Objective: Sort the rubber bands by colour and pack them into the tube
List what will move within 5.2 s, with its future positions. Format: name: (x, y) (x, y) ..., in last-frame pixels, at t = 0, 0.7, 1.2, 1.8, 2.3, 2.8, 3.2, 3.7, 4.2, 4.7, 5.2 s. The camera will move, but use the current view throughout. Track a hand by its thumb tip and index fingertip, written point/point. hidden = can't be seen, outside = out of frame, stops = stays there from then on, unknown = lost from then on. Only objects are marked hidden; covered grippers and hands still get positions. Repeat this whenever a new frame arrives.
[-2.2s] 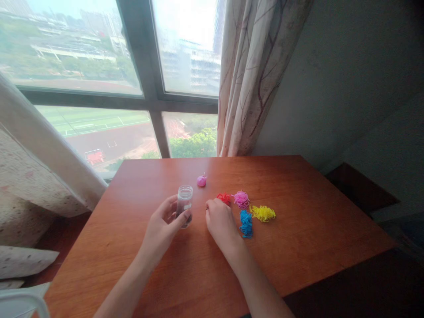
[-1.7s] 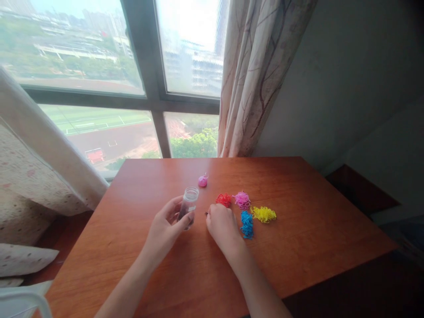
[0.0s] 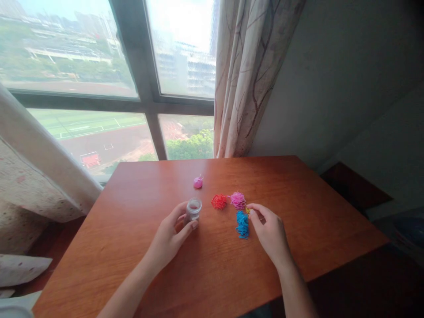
right hand: (252, 210)/(246, 209) (236, 222)/(234, 215) (242, 222)/(240, 211) (254, 220)/(249, 220) (254, 220)/(249, 217) (252, 219)/(250, 223) (251, 217)/(246, 217) (232, 220)/(235, 214) (231, 219)/(235, 215) (230, 225)/(234, 220) (230, 216)/(236, 222)

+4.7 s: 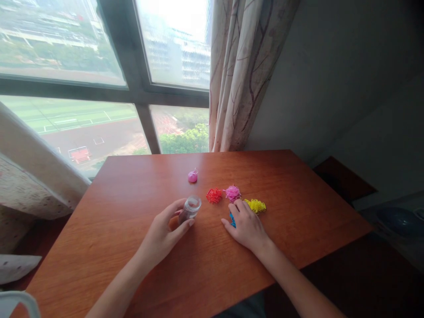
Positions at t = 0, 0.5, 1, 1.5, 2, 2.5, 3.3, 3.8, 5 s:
clear plastic tube: (190, 210) (191, 211) (191, 212) (204, 223) (204, 223) (204, 223) (206, 227) (208, 227) (206, 229)
bunch of blue rubber bands: (233, 220) (238, 214) (243, 207) (230, 208) (224, 208) (223, 207) (230, 209) stops
left hand: (192, 220)/(193, 204) (193, 220)/(194, 205) (192, 220)/(194, 205) (204, 231)/(209, 215) (204, 233)/(208, 221) (206, 230)/(210, 217) (206, 234)/(211, 222) (211, 233)/(212, 225) (210, 236)/(211, 229)
right hand: (225, 219)/(230, 214) (225, 210)/(231, 216) (234, 197)/(239, 212) (230, 186)/(230, 203) (224, 189)/(223, 204) (223, 190)/(220, 206) (231, 187)/(228, 204) (237, 186)/(233, 204) (236, 187)/(230, 198)

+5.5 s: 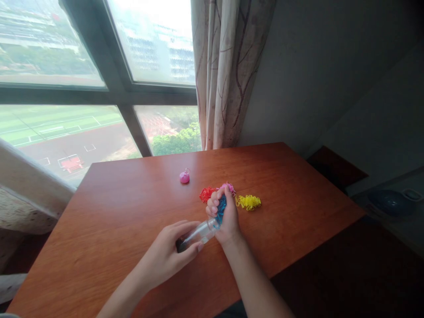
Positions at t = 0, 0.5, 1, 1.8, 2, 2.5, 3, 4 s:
clear plastic tube: (197, 235) (196, 229) (197, 227) (199, 216) (201, 215) (199, 217) stops
bunch of blue rubber bands: (221, 209) (220, 207) (214, 212) (220, 201) (220, 205) (214, 208) (216, 205) (212, 210)
left hand: (203, 242)/(207, 232) (204, 232)/(203, 228) (204, 230)/(205, 223) (208, 221)/(208, 209) (210, 219)/(210, 209) (208, 222)/(208, 211) stops
right hand: (227, 185)/(221, 200) (223, 191)/(220, 193) (214, 206)/(219, 200) (227, 190)/(219, 187) (224, 195)/(224, 184) (213, 202)/(218, 191) (225, 183)/(218, 181) (212, 205)/(208, 188)

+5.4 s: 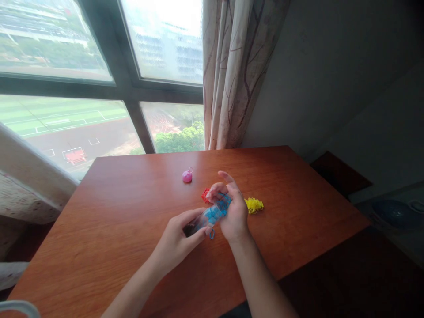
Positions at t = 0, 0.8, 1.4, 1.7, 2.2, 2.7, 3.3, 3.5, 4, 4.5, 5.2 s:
clear plastic tube: (202, 221) (201, 219) (204, 216) (205, 214) (187, 207) (187, 206) (190, 207) (194, 210) (194, 211) (199, 214) (198, 218)
bunch of blue rubber bands: (217, 210) (208, 215) (207, 212) (207, 212) (187, 205) (187, 206) (189, 208) (194, 211) (194, 212) (198, 215) (195, 220)
single blue rubber band: (212, 234) (212, 234) (212, 234) (212, 234) (212, 234) (212, 234) (208, 229) (208, 209) (207, 203) hidden hidden
left hand: (211, 228)/(213, 216) (210, 227)/(211, 211) (209, 225)/(211, 209) (209, 226)/(212, 208) (192, 211)/(192, 197) (193, 213)/(191, 199) (196, 214)/(194, 200) (199, 218)/(198, 203) (201, 219)/(201, 205) (204, 226)/(205, 210) (203, 229)/(203, 210)
right hand: (228, 186)/(220, 178) (219, 196)/(214, 185) (225, 182)/(196, 179) (230, 181)/(202, 169) (225, 206)/(222, 207) (220, 225)/(218, 228) (216, 229)/(213, 232) (212, 215)/(209, 216) (211, 210)/(209, 212) (216, 206)/(211, 208) (219, 231)/(204, 225)

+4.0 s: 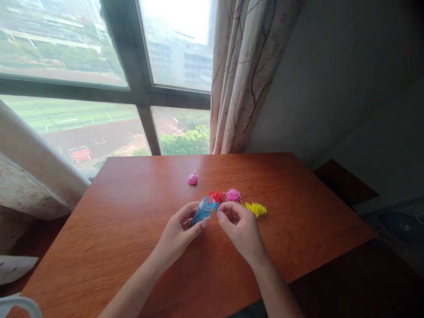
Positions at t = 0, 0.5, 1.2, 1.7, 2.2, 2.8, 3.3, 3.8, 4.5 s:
left hand: (208, 221)/(208, 208) (211, 228)/(212, 212) (209, 231)/(209, 212) (205, 220)/(204, 207) (207, 220)/(205, 207) (208, 222)/(206, 208) stops
right hand: (218, 213)/(216, 215) (223, 209)/(219, 211) (226, 234)/(210, 227) (254, 204)/(245, 197) (252, 204)/(259, 199) (246, 206)/(246, 205) (251, 212)/(248, 210) (265, 203)/(267, 200) (249, 205)/(253, 207)

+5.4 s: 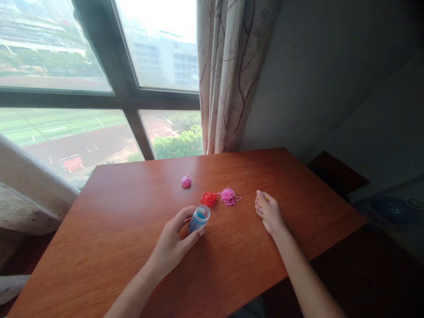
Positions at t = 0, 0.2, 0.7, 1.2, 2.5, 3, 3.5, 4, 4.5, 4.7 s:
clear plastic tube: (199, 220) (198, 220) (198, 219) (202, 229) (199, 234) (196, 231) (197, 233) (198, 231) (216, 220) (219, 222)
bunch of blue rubber bands: (197, 222) (196, 222) (197, 221) (196, 234) (196, 237) (194, 234) (194, 236) (195, 235) (213, 222) (216, 224)
bunch of yellow rubber bands: (255, 207) (259, 207) (233, 198) (223, 190) (213, 215) (209, 213) (211, 221) (212, 223) (234, 213) (240, 210)
left hand: (203, 229)/(203, 214) (202, 229)/(202, 213) (202, 230)/(202, 214) (207, 236)/(207, 222) (208, 236)/(210, 223) (206, 232)/(207, 220) (206, 233)/(207, 222) (206, 232)/(208, 223) (224, 223)/(223, 211) (225, 231)/(227, 211)
right hand: (257, 190)/(260, 202) (256, 190)/(256, 199) (235, 185)/(231, 198) (226, 179)/(223, 189) (226, 189)/(218, 204) (213, 195)/(209, 196) (210, 206)/(212, 209) (208, 211)/(211, 210) (230, 201)/(237, 205) (235, 199)/(242, 202)

